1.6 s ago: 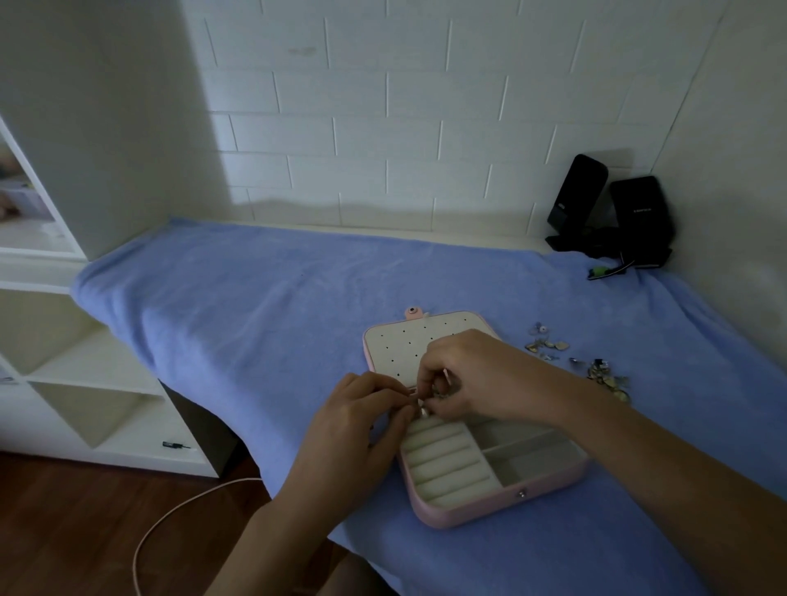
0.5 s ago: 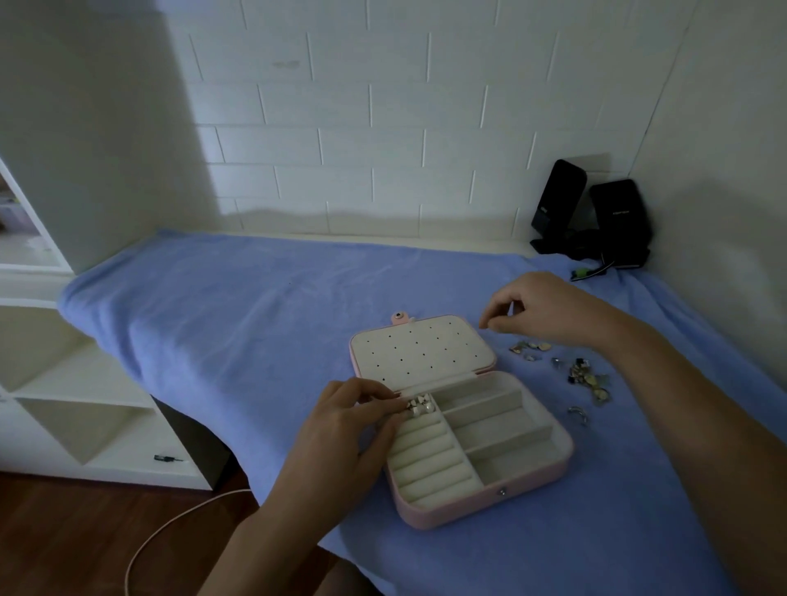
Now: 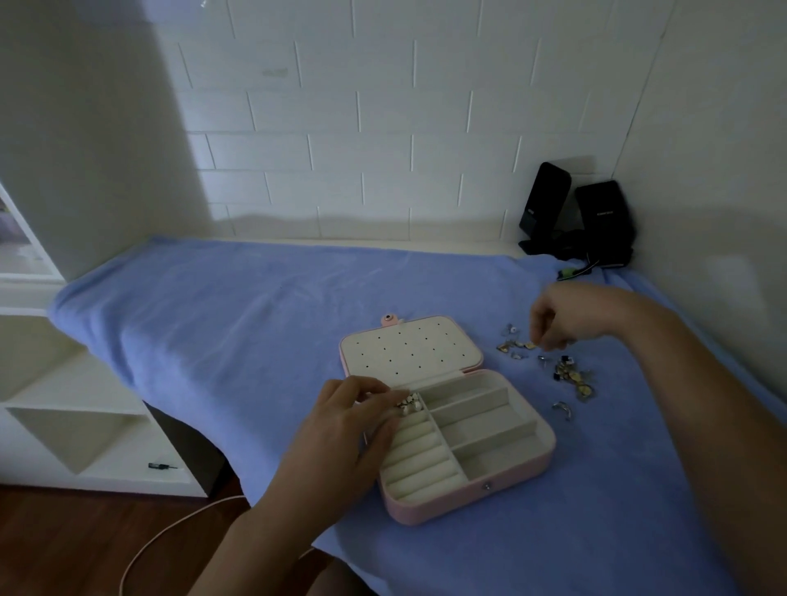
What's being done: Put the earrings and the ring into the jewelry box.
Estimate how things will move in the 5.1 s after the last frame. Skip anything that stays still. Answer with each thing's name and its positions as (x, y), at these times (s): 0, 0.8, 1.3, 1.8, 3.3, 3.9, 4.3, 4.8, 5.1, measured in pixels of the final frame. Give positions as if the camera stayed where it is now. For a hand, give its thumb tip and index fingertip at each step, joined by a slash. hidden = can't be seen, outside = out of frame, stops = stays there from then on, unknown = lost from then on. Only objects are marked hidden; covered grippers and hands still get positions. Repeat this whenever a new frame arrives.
small black square earring: (542, 359) (533, 354) (426, 330) (401, 344) (380, 382) (386, 384) (390, 406) (389, 412) (393, 412)
left hand: (397, 413)/(410, 394) (403, 421)/(418, 396) (437, 353)/(431, 338) (407, 349)/(398, 353) (360, 378)/(393, 397) (378, 383)/(397, 391) (363, 399)/(377, 386) (349, 411)/(385, 400) (356, 414)/(388, 401)
right hand: (540, 348)/(538, 348) (527, 358)/(531, 355) (428, 324)/(423, 333) (404, 339)/(399, 342) (373, 383)/(355, 360) (384, 370)/(390, 378) (392, 403)/(407, 408) (387, 413)/(392, 418) (426, 350)/(421, 352)

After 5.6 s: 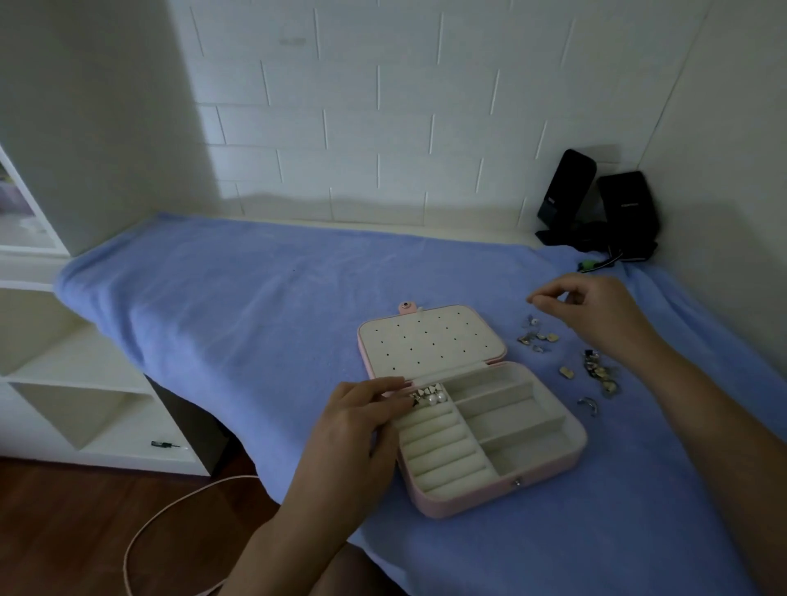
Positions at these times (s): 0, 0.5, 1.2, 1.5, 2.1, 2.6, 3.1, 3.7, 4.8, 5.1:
small black square earring: (589, 354) (589, 354) (589, 354) (589, 354) (589, 354) (592, 360) (582, 338) (543, 325) (425, 355) (399, 398)
black and gold heart earring: (552, 337) (552, 337) (557, 340) (561, 342) (570, 355) stops
left hand: (388, 420)/(418, 398) (395, 404)/(420, 399) (393, 399)/(422, 405) (410, 398)/(429, 385) (405, 404)/(423, 394) (409, 404)/(423, 400) (405, 402)/(419, 389) (489, 351)/(509, 337) (419, 343)/(418, 356) (399, 385)/(398, 393)
right hand: (535, 299)/(531, 301) (581, 337)/(565, 337) (554, 356)/(540, 342) (556, 342)/(557, 344) (573, 338)/(563, 338) (600, 373)/(587, 360) (582, 339)/(580, 333) (550, 332)/(534, 316) (438, 362)/(434, 360) (448, 357)/(438, 355)

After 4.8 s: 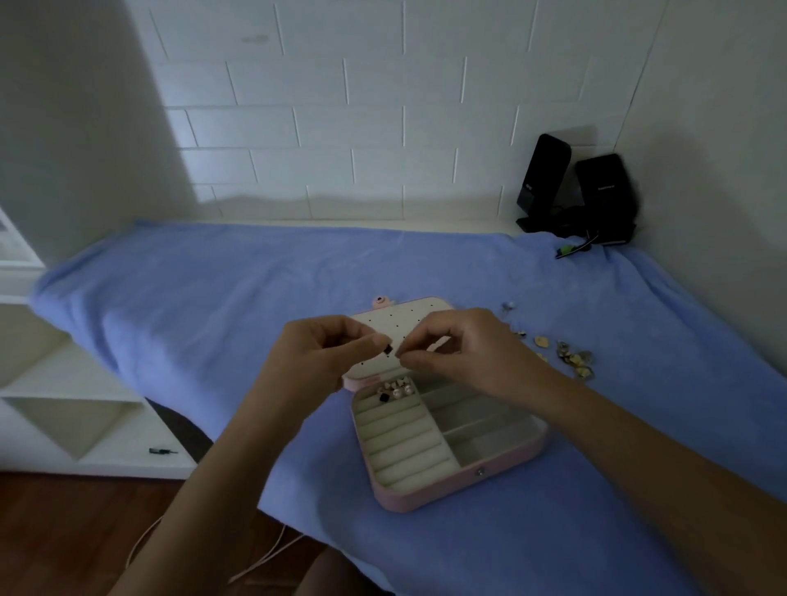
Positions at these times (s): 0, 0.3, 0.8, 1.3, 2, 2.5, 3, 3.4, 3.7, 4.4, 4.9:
small black square earring: (389, 349) (366, 394) (374, 404) (375, 404) hidden hidden hidden hidden (367, 395) (366, 398) hidden
left hand: (380, 337)/(380, 350) (364, 380)/(363, 388) (375, 386)/(365, 398) (378, 385)/(362, 396) (381, 385)/(374, 394) (384, 383)/(370, 395) (397, 389)/(391, 384) (384, 385)/(386, 385) (403, 384)/(396, 371) (401, 389)/(395, 376) (388, 395)/(382, 396)
right hand: (402, 356)/(398, 353) (416, 350)/(406, 349) (423, 347)/(407, 352) (425, 346)/(407, 351) (423, 349)/(407, 351) (419, 350)/(406, 352) (421, 350)/(405, 353) (419, 352)/(407, 355) (418, 353)/(405, 355) (440, 337)/(426, 337) (572, 332)/(558, 335)

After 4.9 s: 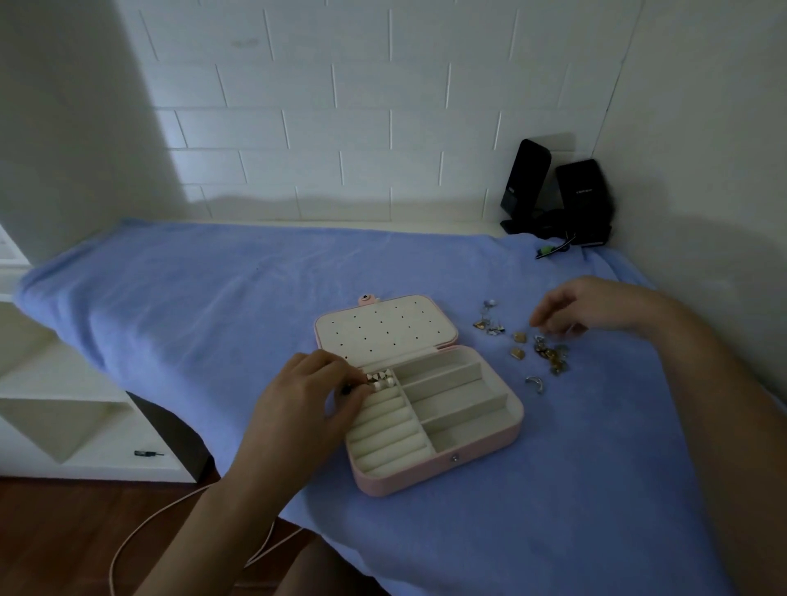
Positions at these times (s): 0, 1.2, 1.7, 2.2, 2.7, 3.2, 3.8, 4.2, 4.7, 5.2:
black and gold heart earring: (518, 353) (479, 328) (402, 360) (392, 389) (391, 390) (382, 394) stops
left hand: (369, 385)/(364, 388) (356, 389)/(359, 378) (344, 394)/(347, 391) (355, 398)/(368, 378) (355, 404)/(368, 386) (361, 407)/(380, 385) (371, 409)/(382, 390) (347, 385)/(357, 377) (359, 389)/(369, 384) (369, 391)/(373, 387)
right hand: (547, 328)/(534, 331) (487, 335)/(478, 333) (402, 355)/(399, 352) (388, 376)/(390, 385) (385, 376)/(393, 387) (381, 380)/(400, 393) (391, 381)/(399, 376) (380, 385)/(382, 374) (372, 403)/(371, 386) (369, 389)/(371, 392)

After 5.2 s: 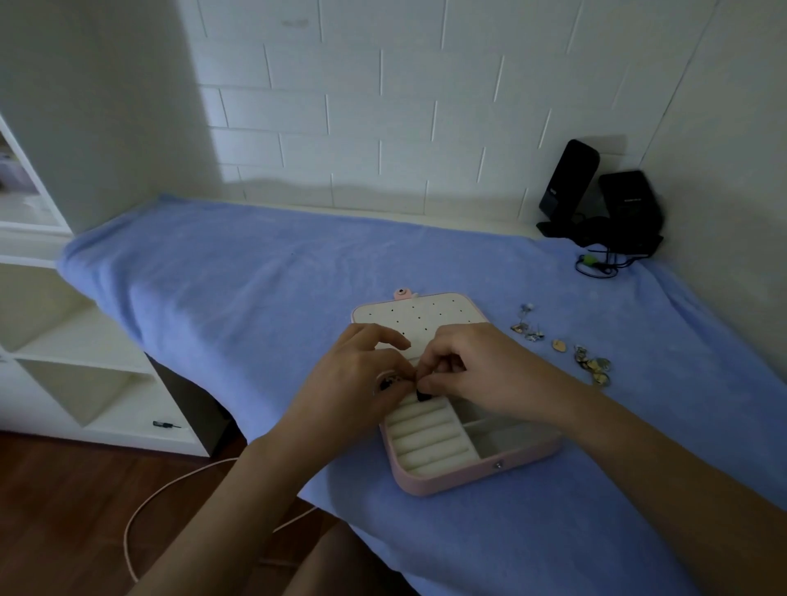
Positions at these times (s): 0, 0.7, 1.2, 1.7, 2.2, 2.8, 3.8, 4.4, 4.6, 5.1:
black and gold heart earring: (423, 393) (384, 402) (384, 403) (391, 395) (393, 397) (394, 399) (388, 394) (388, 394) (388, 394) hidden
black and gold heart earring: (558, 345) (558, 345) (558, 345) (558, 345) (558, 345) (555, 334) (422, 359) (417, 363) (411, 379) (400, 399)
left hand: (410, 386)/(413, 382) (362, 382)/(370, 380) (366, 390)/(380, 386) (384, 394)/(388, 390) (393, 401)/(392, 401) (383, 397)/(391, 399) (382, 397)/(392, 400) (385, 394)/(394, 383) (386, 396)/(395, 388) (380, 404)/(396, 389)
right hand: (412, 384)/(414, 388) (374, 384)/(385, 393) (368, 385)/(381, 389) (462, 332)/(463, 340) (598, 359)/(597, 355) (554, 335)/(551, 337) (418, 362)/(396, 344) (416, 368)/(402, 364) (407, 381)/(395, 373) (397, 389)/(394, 389)

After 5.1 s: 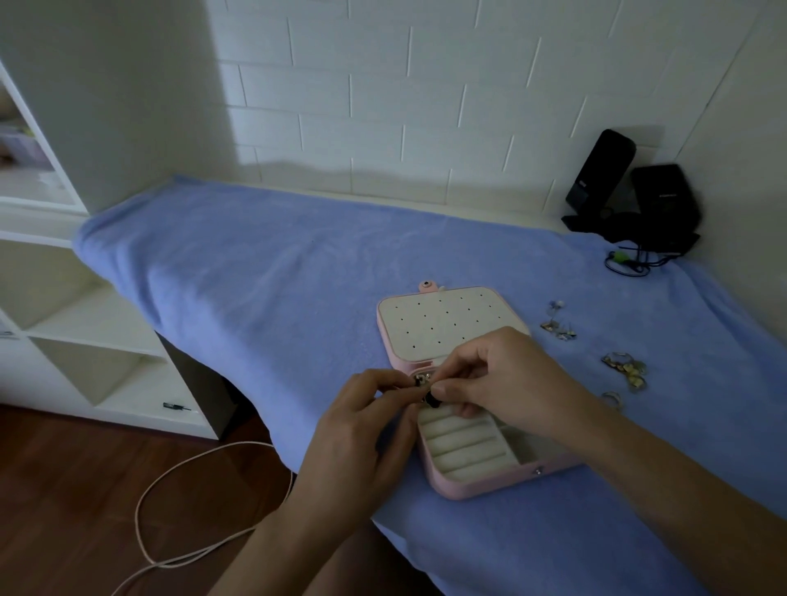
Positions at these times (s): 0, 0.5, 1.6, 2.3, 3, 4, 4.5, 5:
thin metal ring: hidden hidden (629, 361) (630, 358) (632, 355) (596, 377) (596, 377) hidden
left hand: (415, 403)/(429, 387) (414, 403)/(425, 394) (441, 397)/(449, 388) (456, 391)/(454, 385) (460, 403)/(451, 396) (448, 402)/(447, 398) (448, 397)/(454, 392) (418, 393)/(431, 383)
right hand: (430, 387)/(428, 388) (429, 379)/(436, 384) (590, 328)/(579, 333) (637, 387)/(617, 370) (627, 354)/(614, 354) (631, 395)/(623, 387) (581, 318)/(564, 323) (459, 361)/(446, 355)

